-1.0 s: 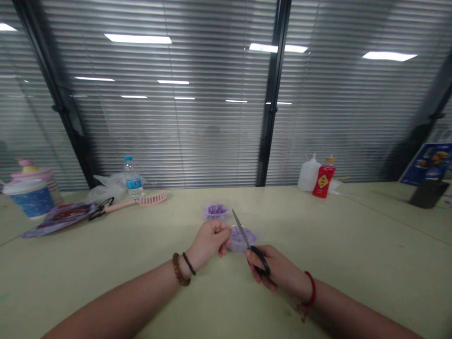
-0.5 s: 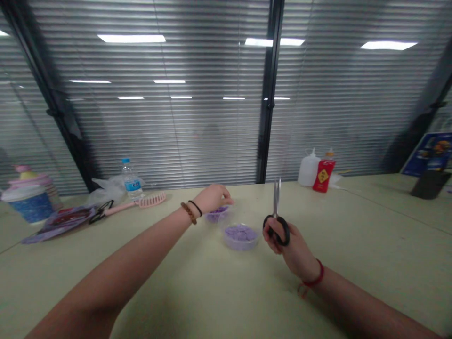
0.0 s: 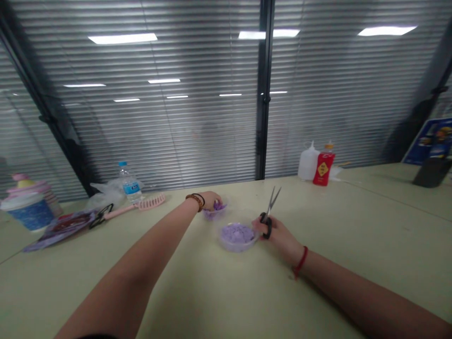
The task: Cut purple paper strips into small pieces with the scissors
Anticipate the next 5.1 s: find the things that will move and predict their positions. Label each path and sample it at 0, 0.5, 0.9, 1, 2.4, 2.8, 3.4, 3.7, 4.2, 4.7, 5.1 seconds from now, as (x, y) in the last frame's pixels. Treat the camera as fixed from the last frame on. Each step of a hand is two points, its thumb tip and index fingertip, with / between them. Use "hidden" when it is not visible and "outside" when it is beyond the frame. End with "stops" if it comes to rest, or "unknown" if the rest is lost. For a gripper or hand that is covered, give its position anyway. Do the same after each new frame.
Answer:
black-handled scissors: (268, 215) (261, 220) (264, 221) (263, 221) (253, 231) (253, 231) (253, 231) (253, 231) (260, 226) (262, 201) (261, 258)
clear bowl of purple paper bits: (238, 235) (228, 252) (217, 257) stops
purple paper strip: hidden (210, 196) (211, 195) (209, 196) (222, 193) (218, 184) (203, 236) (193, 262) (183, 281) (209, 236) (210, 238)
right hand: (252, 223)/(257, 223) (253, 224)/(257, 231) (267, 228)/(270, 220) unknown

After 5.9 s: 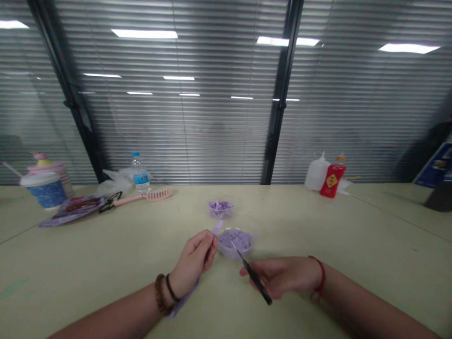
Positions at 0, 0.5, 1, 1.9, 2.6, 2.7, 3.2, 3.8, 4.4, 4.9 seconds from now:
black-handled scissors: (248, 267) (244, 264) (244, 260) (248, 260) (246, 254) (247, 252) (244, 263) (250, 250) (243, 265) (244, 259)
purple paper strip: (217, 229) (221, 240) (224, 241) (222, 239) (225, 240) (222, 237) (227, 244) (221, 237) (227, 245) (228, 242)
left hand: (215, 233)/(215, 250) (224, 240)/(220, 258) (228, 244)/(225, 262) (221, 239)/(216, 255) (222, 241)/(219, 252) (220, 237)/(217, 248) (227, 243)/(222, 256) (220, 237)/(216, 249) (227, 245)/(221, 257) (226, 243)/(221, 255)
right hand: (268, 297)/(248, 285) (246, 277)/(254, 286) (242, 270)/(253, 283) (248, 264)/(256, 290) (245, 258)/(252, 281) (245, 255)/(254, 276) (241, 272)/(254, 293) (243, 257)/(255, 278) (240, 270)/(251, 297) (241, 262)/(250, 289)

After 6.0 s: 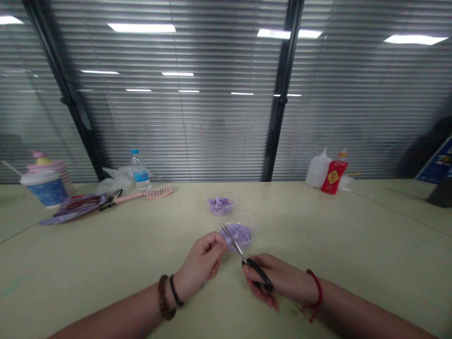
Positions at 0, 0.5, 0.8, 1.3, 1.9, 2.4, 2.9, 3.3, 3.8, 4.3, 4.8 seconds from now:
black-handled scissors: (245, 261) (250, 243) (245, 261) (244, 262) (246, 251) (246, 259) (244, 259) (249, 244) (244, 260) (244, 260) (245, 255)
right hand: (238, 271)/(253, 289) (245, 248)/(254, 272) (244, 264)/(253, 293) (241, 267)/(253, 295) (244, 255)/(251, 278) (240, 268)/(255, 286) (238, 266)/(253, 285) (246, 247)/(256, 268) (240, 265)/(251, 292) (241, 265)/(251, 290) (242, 258)/(251, 282)

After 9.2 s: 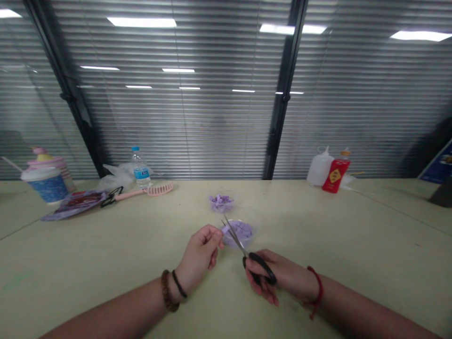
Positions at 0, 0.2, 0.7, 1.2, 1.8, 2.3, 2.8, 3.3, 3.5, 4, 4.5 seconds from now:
black-handled scissors: (246, 255) (244, 259) (243, 260) (243, 256) (281, 213) (277, 213) (273, 213) (278, 219) (266, 236) (268, 232) (274, 224)
purple paper strip: (225, 230) (227, 235) (228, 238) (229, 236) hidden hidden hidden hidden hidden hidden hidden
purple paper strip: hidden hidden hidden hidden hidden hidden (224, 187) (222, 250) (212, 262) (224, 189) (236, 188)
left hand: (223, 231)/(220, 244) (227, 235)/(224, 247) (230, 237)/(225, 247) (229, 235)/(227, 243) (235, 222)/(236, 227) (222, 208)/(230, 202) (226, 189)/(227, 188) (247, 210)/(242, 221) (236, 208)/(228, 223) (229, 180)/(229, 178) (237, 190)/(243, 190)
right hand: (244, 259)/(254, 287) (239, 269)/(252, 290) (239, 267)/(252, 290) (238, 264)/(252, 285) (275, 216)/(269, 229) (270, 215)/(267, 226) (266, 217)/(265, 231) (269, 228)/(266, 237) (260, 250)/(256, 252) (263, 245)/(259, 250) (263, 232)/(263, 238)

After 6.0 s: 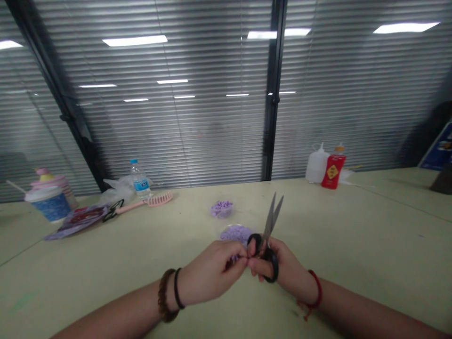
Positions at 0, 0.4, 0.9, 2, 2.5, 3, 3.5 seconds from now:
black-handled scissors: (266, 240) (269, 236) (261, 243) (248, 260) (246, 258) (247, 254) (247, 261)
purple paper strip: (238, 259) (241, 260) (205, 279) (226, 234) (232, 242) (231, 239) (226, 241)
left hand: (247, 259)/(248, 272) (232, 260)/(227, 276) unknown
right hand: (248, 263)/(253, 258) (250, 258)/(256, 255) (246, 266)/(252, 263) (245, 270)/(257, 294) (243, 264)/(253, 290) (243, 258)/(251, 280) (243, 264)/(255, 290)

